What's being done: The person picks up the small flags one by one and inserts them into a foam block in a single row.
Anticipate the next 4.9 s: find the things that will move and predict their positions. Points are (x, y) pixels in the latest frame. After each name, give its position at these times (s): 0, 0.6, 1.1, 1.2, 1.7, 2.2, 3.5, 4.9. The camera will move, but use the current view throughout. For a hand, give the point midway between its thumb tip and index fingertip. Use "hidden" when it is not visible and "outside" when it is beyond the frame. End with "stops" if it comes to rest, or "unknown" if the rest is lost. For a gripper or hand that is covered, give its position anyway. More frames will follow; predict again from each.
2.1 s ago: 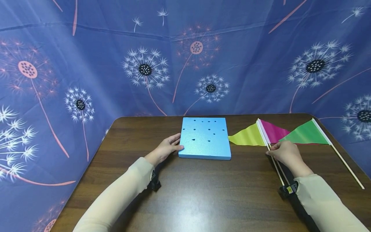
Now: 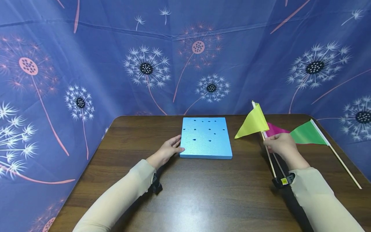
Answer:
yellow pennant flag on a wooden stick: (255, 122) (254, 114) (256, 109) (258, 102) (243, 89) (229, 88) (207, 82) (196, 88)
right hand: (271, 144) (265, 133) (258, 126) (256, 125) (241, 112) (229, 108) (202, 102) (189, 107)

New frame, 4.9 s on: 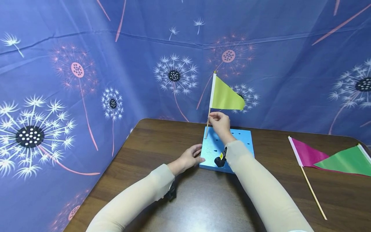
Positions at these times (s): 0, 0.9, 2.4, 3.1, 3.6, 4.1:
right hand: (213, 116) (214, 116) (224, 116) (232, 120) (241, 122) (250, 122)

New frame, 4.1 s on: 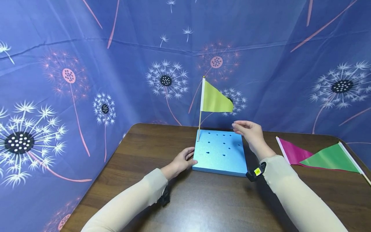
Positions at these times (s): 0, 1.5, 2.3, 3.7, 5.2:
right hand: (239, 123) (285, 143) unknown

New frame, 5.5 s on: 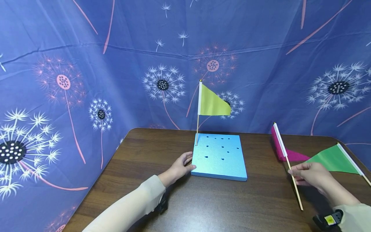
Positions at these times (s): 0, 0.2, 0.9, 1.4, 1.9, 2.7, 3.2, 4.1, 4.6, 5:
pink pennant flag on a wooden stick: (281, 148) (276, 143) (267, 131) (261, 122) (256, 115) (249, 107) (241, 104) (224, 98) (220, 97) (214, 100)
right hand: (295, 174) (293, 171) (282, 161) (275, 151) (270, 145) (257, 136) (246, 132) (228, 123) (222, 121) (217, 122)

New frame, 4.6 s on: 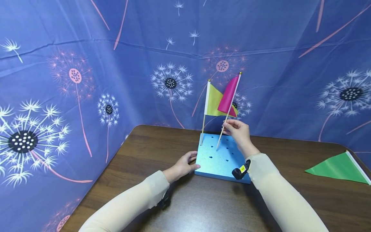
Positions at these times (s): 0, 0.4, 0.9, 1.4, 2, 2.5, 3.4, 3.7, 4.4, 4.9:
pink pennant flag on a wooden stick: (228, 98) (222, 100) (218, 101) (217, 101) (217, 106) stops
right hand: (228, 122) (224, 123) (221, 123) (220, 123) (219, 126) (220, 127) (227, 128) (230, 129) (250, 128) (271, 132)

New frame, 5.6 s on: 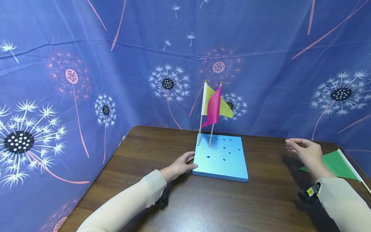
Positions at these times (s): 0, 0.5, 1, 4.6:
right hand: (292, 141) (318, 152) (342, 161) unknown

